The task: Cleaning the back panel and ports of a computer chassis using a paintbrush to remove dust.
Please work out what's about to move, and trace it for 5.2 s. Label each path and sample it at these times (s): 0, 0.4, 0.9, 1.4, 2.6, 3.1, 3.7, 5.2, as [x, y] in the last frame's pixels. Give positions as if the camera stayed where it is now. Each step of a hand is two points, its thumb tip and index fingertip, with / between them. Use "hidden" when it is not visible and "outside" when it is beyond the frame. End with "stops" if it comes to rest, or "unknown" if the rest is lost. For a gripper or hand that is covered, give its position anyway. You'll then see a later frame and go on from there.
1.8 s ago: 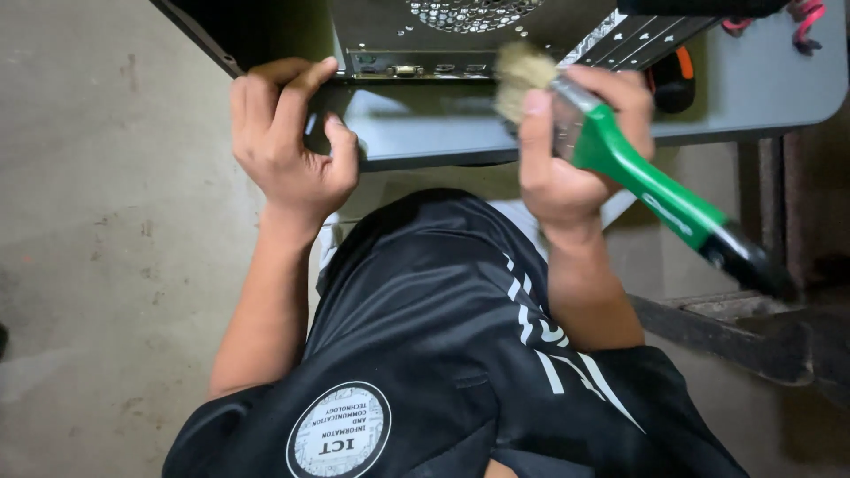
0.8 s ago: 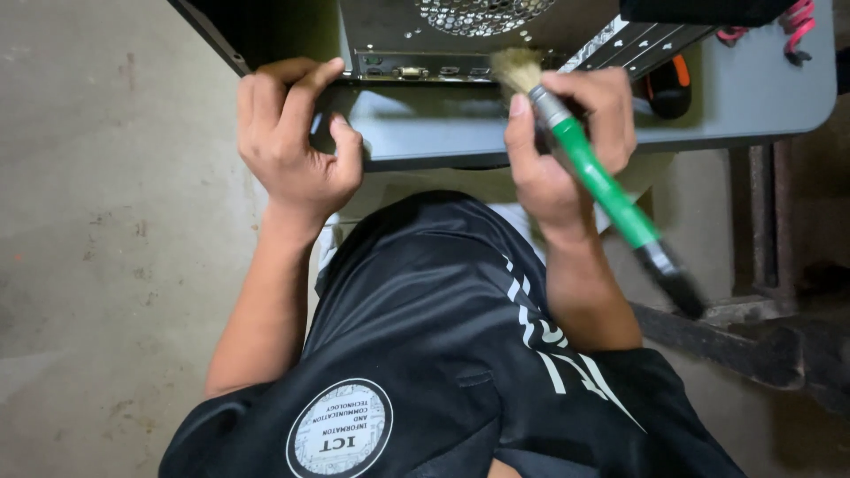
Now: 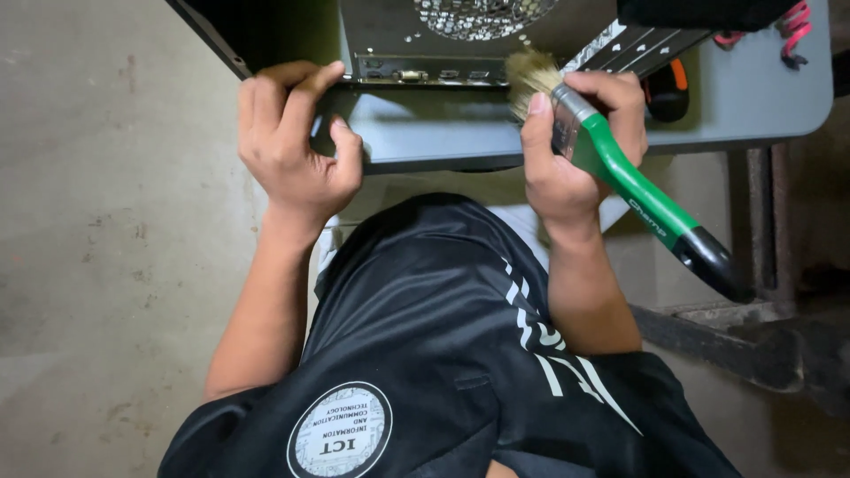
green-handled paintbrush: [616, 167] [644, 188] [631, 167] [619, 177] [610, 170] [607, 189] [606, 176] [660, 141]
right hand: [541, 97]/[573, 82] [566, 115]/[605, 100] [555, 101]/[585, 91] [558, 95]/[591, 87] [542, 91]/[564, 70] [545, 110]/[565, 81] [547, 92]/[565, 72] [567, 127]/[557, 65]

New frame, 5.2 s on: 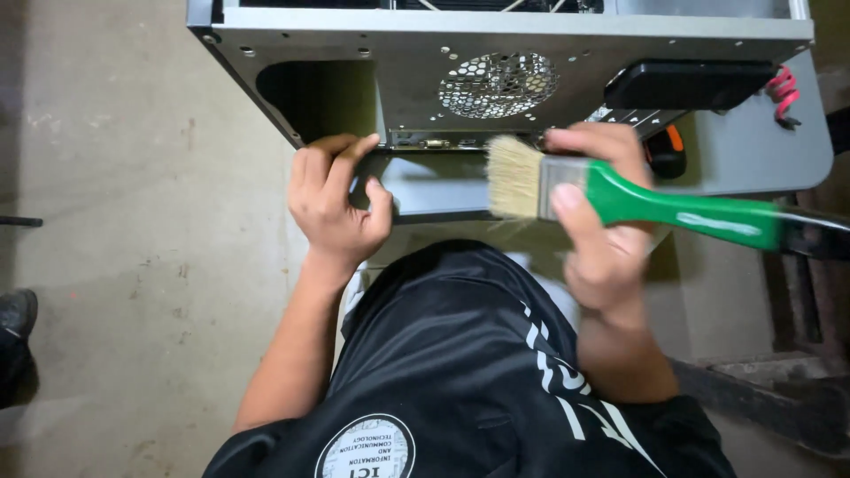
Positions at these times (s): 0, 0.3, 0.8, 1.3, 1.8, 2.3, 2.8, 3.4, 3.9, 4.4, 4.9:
green-handled paintbrush: [644, 203] [677, 176] [607, 216] [579, 220] [558, 212] [514, 207] [462, 221] [415, 216] [376, 209] [346, 194] [445, 170]
left hand: [367, 179]/[375, 140] [364, 180]/[375, 140] [364, 181]/[374, 142] [367, 181]/[375, 140] [371, 178]/[378, 142] [372, 178]/[379, 143] [368, 180]/[377, 142] [342, 193]/[287, 173] [350, 211]/[263, 154] [304, 202]/[257, 155] [341, 196]/[271, 151]
right hand: [564, 191]/[555, 141] [587, 142]/[605, 102] [528, 162]/[539, 137] [531, 156]/[551, 156] [499, 174]/[504, 168] [464, 208]/[529, 159] [417, 224]/[440, 189] [374, 227]/[390, 188] [339, 226]/[340, 181] [283, 200]/[287, 152] [416, 156]/[403, 165]

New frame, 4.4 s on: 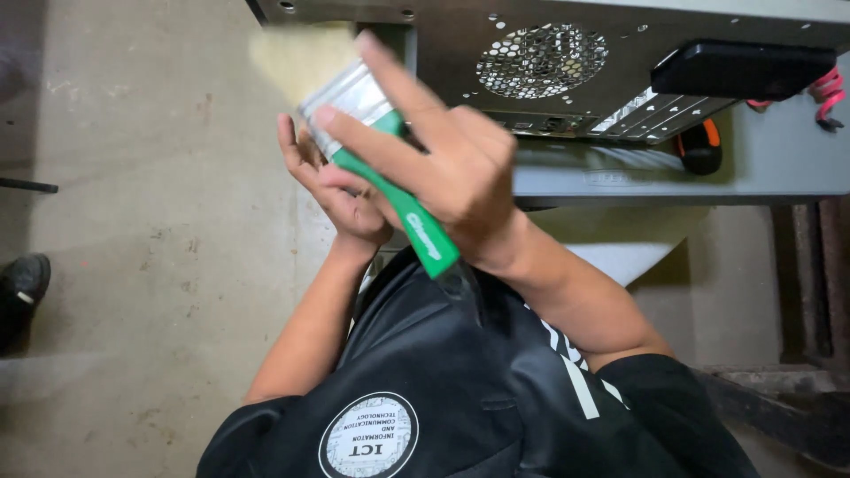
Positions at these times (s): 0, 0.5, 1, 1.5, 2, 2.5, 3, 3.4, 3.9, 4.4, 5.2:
green-handled paintbrush: [381, 165] [484, 146] [348, 154] [344, 189] [377, 196] [483, 205] [622, 218] [659, 223] [804, 227] [824, 199] [782, 188]
left hand: [330, 176]/[284, 126] [367, 172]/[300, 122] [316, 167]/[321, 148] [319, 139]/[324, 130] [352, 178]/[308, 153] [382, 179]/[318, 141] [382, 178]/[331, 152] [381, 177]/[333, 154] [376, 174]/[338, 155] stops
right hand: [318, 166]/[325, 116] [454, 130]/[442, 137] [307, 147]/[314, 133] [311, 178]/[312, 150] [346, 199]/[351, 167] [450, 201]/[462, 173] [582, 204]/[609, 184] [620, 203]/[649, 183] [781, 209]/[826, 173] [808, 153]/[814, 111] [732, 146]/[812, 83]

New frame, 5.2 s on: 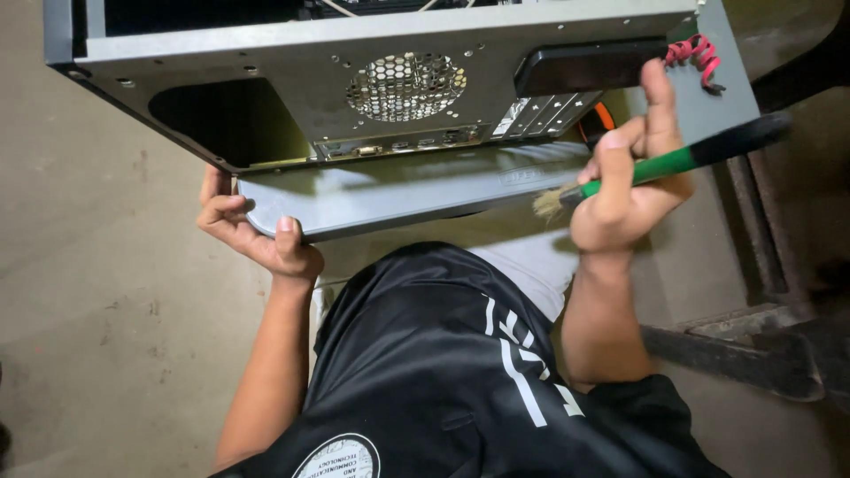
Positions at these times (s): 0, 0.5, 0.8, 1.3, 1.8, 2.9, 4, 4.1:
green-handled paintbrush: [657, 166] [657, 167] [640, 173] [639, 176] [651, 174] [646, 180] [620, 182] [616, 183]
right hand: [609, 133]/[656, 68] [613, 135]/[650, 72] [603, 135]/[638, 84] [605, 138]/[631, 88] [607, 147]/[635, 86] [604, 150]/[646, 84] [583, 152]/[625, 88] [578, 151]/[620, 89]

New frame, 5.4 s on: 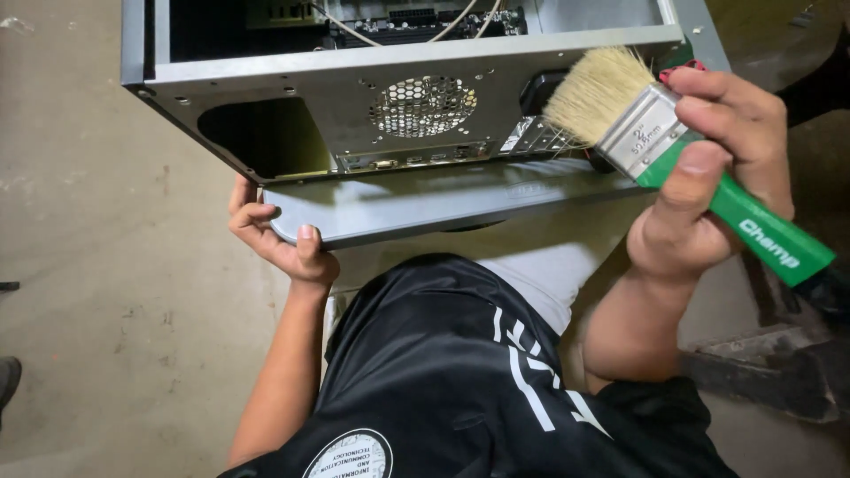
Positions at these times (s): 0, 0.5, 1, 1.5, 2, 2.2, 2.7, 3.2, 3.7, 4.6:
green-handled paintbrush: [704, 179] [656, 186] [724, 205] [681, 201] [673, 200] [669, 208] [649, 212] [663, 207] [638, 218] [634, 219]
right hand: [702, 145]/[687, 111] [585, 115]/[634, 94] [687, 117]/[736, 112] [610, 155]/[616, 128] [600, 138]/[643, 86] [598, 148]/[634, 95] [575, 161]/[620, 98] [585, 154]/[649, 87] [570, 170]/[618, 103] [576, 169]/[616, 111]

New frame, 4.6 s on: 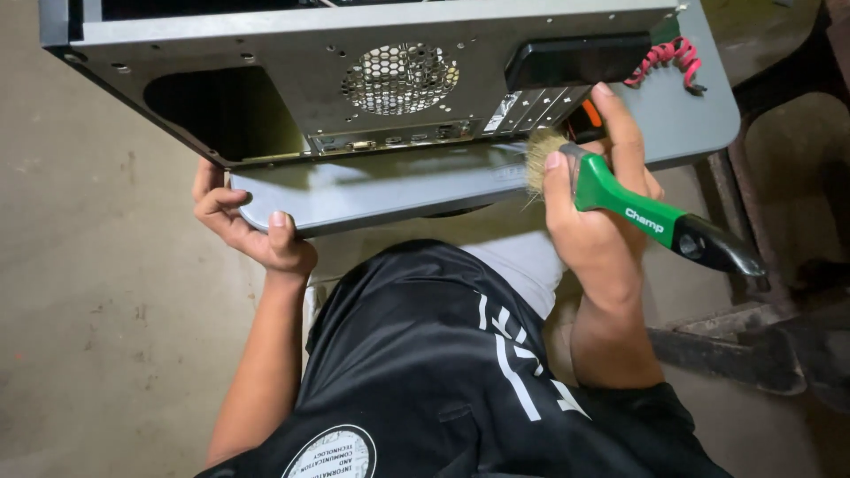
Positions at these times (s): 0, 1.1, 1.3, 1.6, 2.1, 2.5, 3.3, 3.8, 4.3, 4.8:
green-handled paintbrush: [623, 203] [662, 195] [674, 169] [738, 184] [642, 175] [546, 201] [527, 203] [522, 211] [520, 208] [495, 212]
right hand: [563, 151]/[605, 89] [602, 109]/[620, 74] [628, 89]/[634, 51] [740, 90]/[750, 68] [630, 96]/[651, 93] [516, 130]/[561, 153] [493, 117]/[511, 118] [491, 138]/[530, 115] [488, 132]/[513, 112] [483, 130]/[508, 116]

